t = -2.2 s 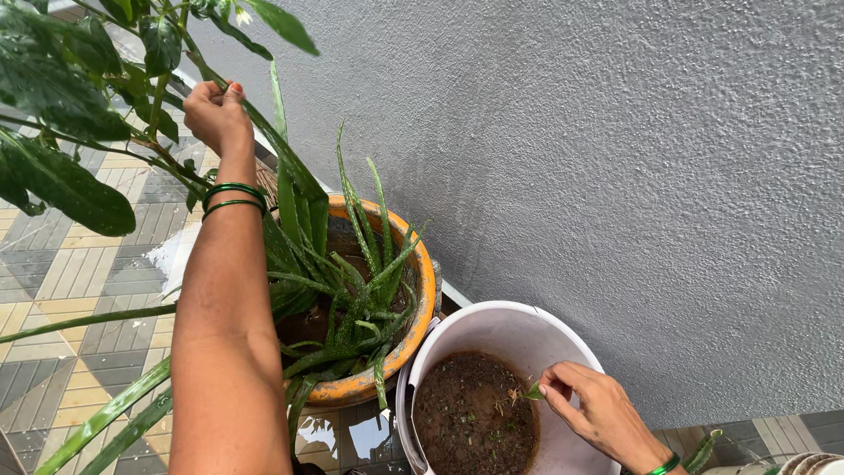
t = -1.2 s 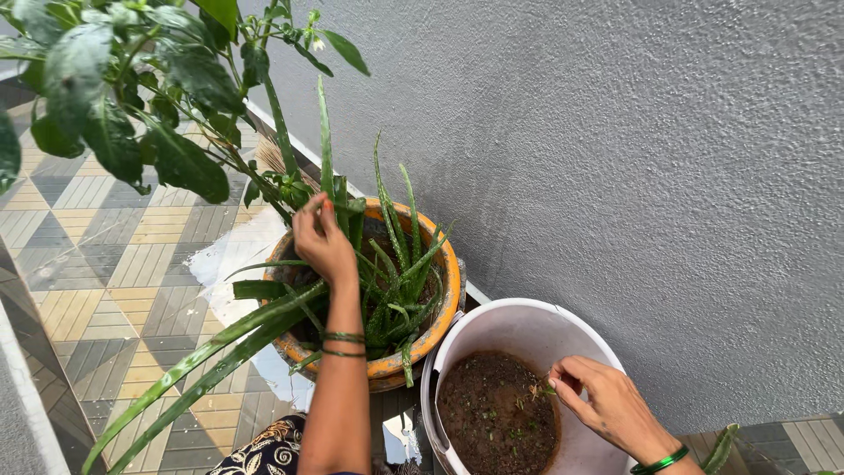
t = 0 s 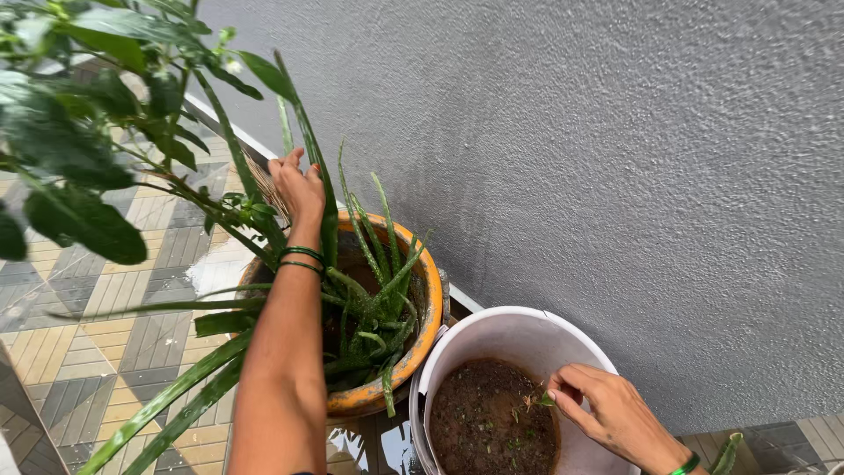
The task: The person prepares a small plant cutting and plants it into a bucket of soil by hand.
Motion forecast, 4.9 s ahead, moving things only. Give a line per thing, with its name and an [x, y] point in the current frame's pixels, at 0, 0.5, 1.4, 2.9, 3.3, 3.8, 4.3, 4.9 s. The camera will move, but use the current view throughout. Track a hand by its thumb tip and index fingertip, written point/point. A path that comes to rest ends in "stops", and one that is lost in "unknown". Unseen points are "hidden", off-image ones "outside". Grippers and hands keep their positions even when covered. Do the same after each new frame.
small plant cutting with a light green leaf: [545, 400] [541, 400] [539, 402] [539, 401] [542, 404] [572, 393] stops
long aloe vera leaf: [316, 161] [330, 172] [332, 233] [331, 168] [314, 146] [327, 168] [329, 166] [327, 179]
left hand: [311, 170]/[300, 152] [332, 197]/[321, 189] [331, 195]/[329, 198] [348, 183]/[329, 184] [324, 131]/[319, 145] [320, 105]/[325, 104] [337, 122]/[337, 121] [328, 129]/[327, 124]
right hand: [553, 394]/[553, 390] [551, 393]/[550, 390] [548, 394]/[546, 392] [548, 397]/[546, 395] [548, 398]/[549, 395] [538, 298]/[522, 304] [326, 111]/[319, 100] [333, 113]/[336, 116]

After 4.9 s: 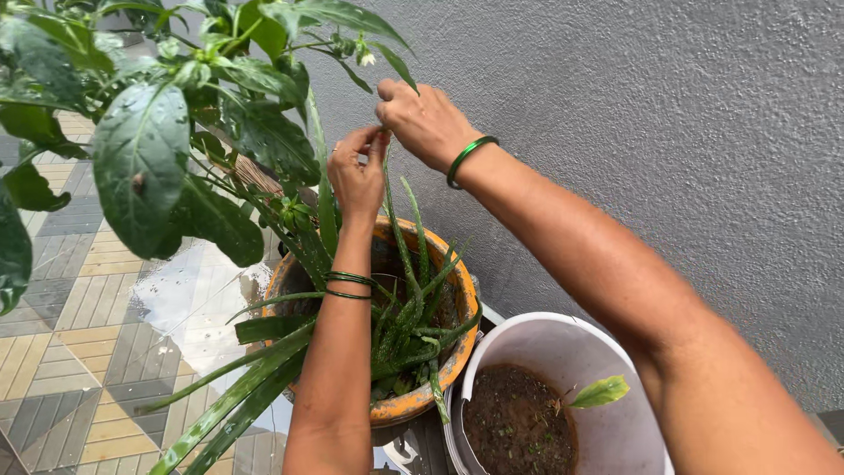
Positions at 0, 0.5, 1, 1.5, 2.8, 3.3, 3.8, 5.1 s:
small plant cutting with a light green leaf: [597, 393] [597, 393] [597, 393] [597, 393] [592, 400] [591, 394] [590, 394] [580, 393]
long aloe vera leaf: [381, 185] [364, 176] [358, 193] [373, 249] [380, 157] [369, 151] [393, 162] [393, 162]
left hand: [386, 134]/[383, 128] [354, 116]/[346, 105] [350, 128]/[346, 124] [368, 184]/[363, 186] [384, 183]/[372, 157] [350, 158]/[350, 150] [436, 178]/[439, 164] [601, 418]/[594, 413]
right hand: [395, 118]/[397, 121] [403, 91]/[400, 92] [540, 206]/[530, 207] [649, 322]/[634, 315] [644, 397]/[627, 391] [646, 400]/[630, 392] [648, 407]/[632, 398] [608, 421]/[605, 407]

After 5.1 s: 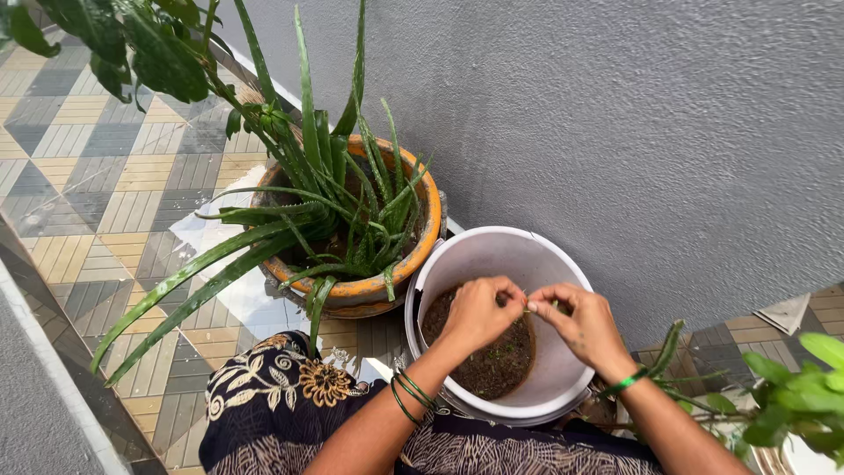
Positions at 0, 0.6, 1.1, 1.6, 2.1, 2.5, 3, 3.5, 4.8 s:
small plant cutting with a light green leaf: [527, 305] [522, 303] [511, 298] [506, 303] [512, 304] [522, 305] [526, 305] [524, 305] [523, 299]
left hand: [522, 299]/[519, 298] [521, 307]/[510, 307] [511, 298]/[501, 301] [505, 293]/[509, 301] [494, 277]/[503, 294] [515, 291]/[525, 294] [523, 297]/[526, 299] [521, 309]/[518, 310] [513, 294]/[518, 297]
right hand: [534, 308]/[534, 299] [526, 306]/[525, 299] [514, 302]/[515, 291] [509, 303]/[515, 294] [520, 303]/[520, 291] [526, 301]/[532, 296] [532, 302]/[532, 294] [528, 307]/[528, 297] [529, 294]/[530, 287]

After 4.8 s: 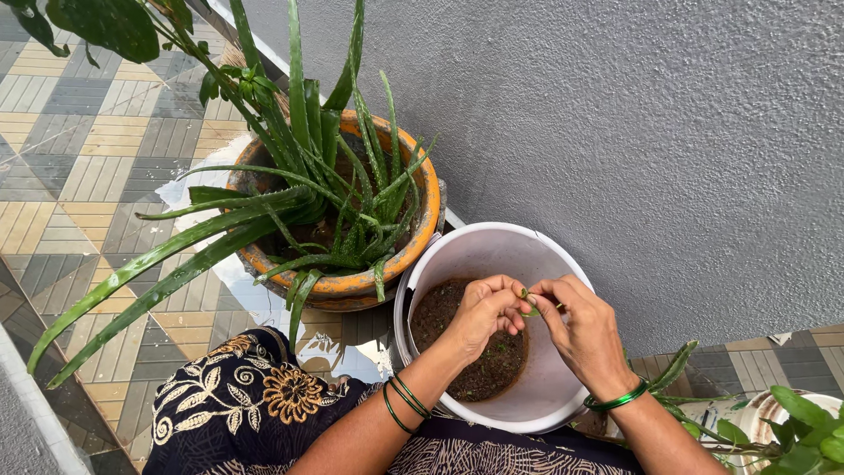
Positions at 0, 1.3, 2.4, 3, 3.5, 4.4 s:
left hand: [517, 295]/[521, 298] [526, 300]/[525, 300] [524, 299]/[526, 306] [523, 291]/[529, 281] [534, 301]/[535, 298] [532, 299]/[531, 303]
right hand: [535, 298]/[537, 290] [536, 300]/[537, 295] [534, 295]/[536, 288] [538, 297]/[535, 285] [543, 296]/[549, 276] [543, 301]/[542, 298]

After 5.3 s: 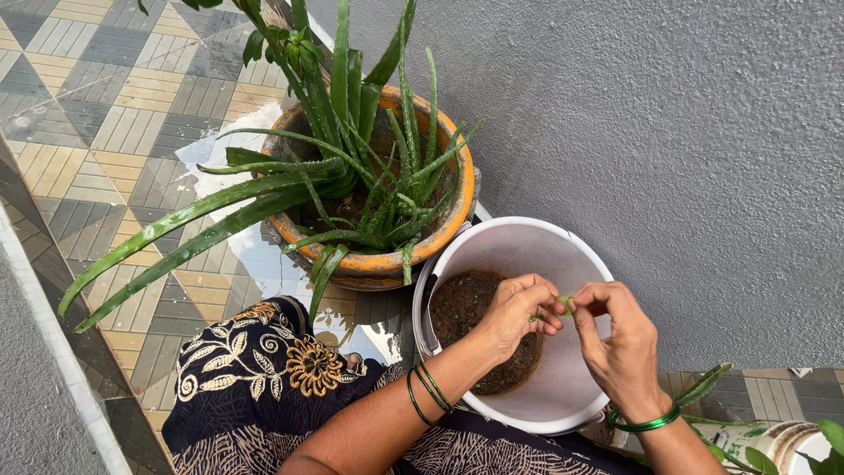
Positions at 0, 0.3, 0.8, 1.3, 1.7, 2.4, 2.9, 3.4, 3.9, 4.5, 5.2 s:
small plant cutting with a light green leaf: [566, 305] [565, 305] [568, 308] [569, 303] [573, 304] [570, 307] [575, 307] [569, 299] [562, 281] [581, 278] [581, 285]
left hand: [549, 294]/[555, 299] [554, 290]/[563, 297] [564, 297]/[566, 300] [563, 300]/[567, 307] [559, 293]/[565, 297] [569, 298]/[564, 301] [571, 304]/[573, 304] [557, 293]/[566, 299] [522, 282]/[551, 268] [522, 278]/[564, 262] [523, 275]/[548, 254]
right hand: [576, 304]/[583, 300] [573, 303]/[579, 284] [576, 302]/[583, 283] [577, 304]/[588, 307] [586, 295]/[593, 284] [578, 302]/[574, 287] [581, 304]/[582, 294] [576, 294]/[576, 291] [596, 298]/[579, 286] [600, 298]/[587, 283] [600, 285]/[598, 269]

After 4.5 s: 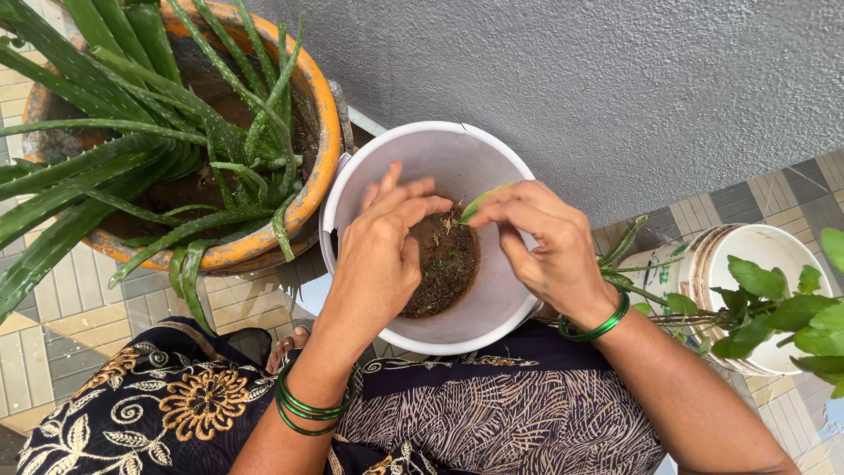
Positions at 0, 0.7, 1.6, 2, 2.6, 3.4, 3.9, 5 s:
left hand: [404, 236]/[445, 201] [409, 226]/[430, 192] [385, 296]/[387, 265] [349, 304]/[346, 271] [353, 284]/[348, 252] [336, 292]/[342, 244] [331, 297]/[339, 244] [332, 305]/[342, 252]
right hand: [499, 227]/[478, 217] [497, 210]/[490, 192] [492, 278]/[486, 277] [474, 272]/[475, 270] [458, 245]/[442, 235] [448, 239]/[434, 233] [446, 249]/[443, 240] [450, 264]/[431, 239]

